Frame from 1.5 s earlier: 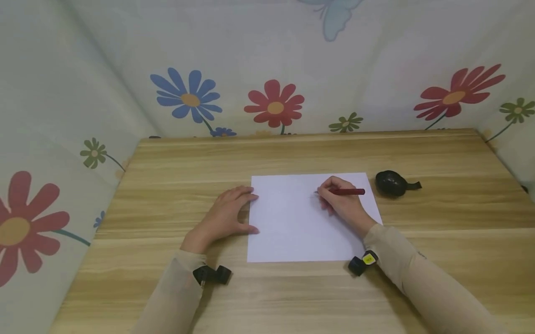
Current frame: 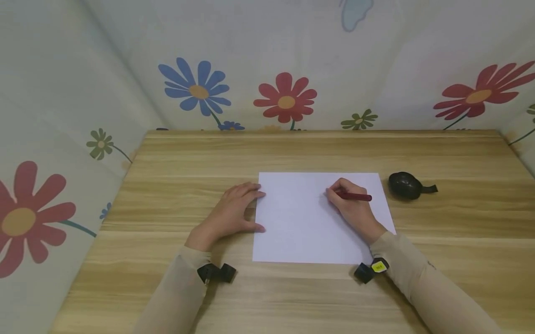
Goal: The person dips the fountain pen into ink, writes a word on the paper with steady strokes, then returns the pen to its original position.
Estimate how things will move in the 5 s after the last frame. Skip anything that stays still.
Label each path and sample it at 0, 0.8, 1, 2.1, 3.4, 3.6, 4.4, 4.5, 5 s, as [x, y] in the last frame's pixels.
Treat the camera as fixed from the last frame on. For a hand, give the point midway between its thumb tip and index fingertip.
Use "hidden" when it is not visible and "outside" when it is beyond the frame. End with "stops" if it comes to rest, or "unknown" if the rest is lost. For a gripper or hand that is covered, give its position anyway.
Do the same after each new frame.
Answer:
right hand: [321, 191] [322, 193] [322, 193] [321, 196] [318, 202] [317, 202] [320, 197] stops

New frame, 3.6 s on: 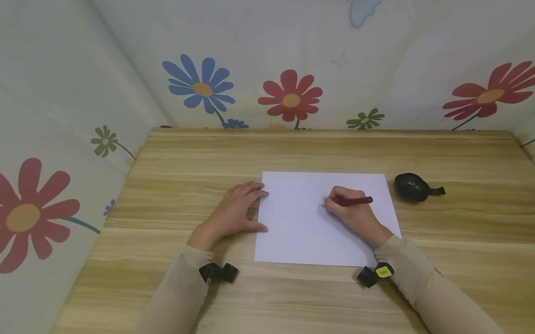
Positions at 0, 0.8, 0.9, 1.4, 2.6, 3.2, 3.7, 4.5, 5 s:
right hand: [321, 202] [324, 197] [325, 196] [326, 195] [326, 196] [328, 197] [329, 197] [331, 198] [334, 200]

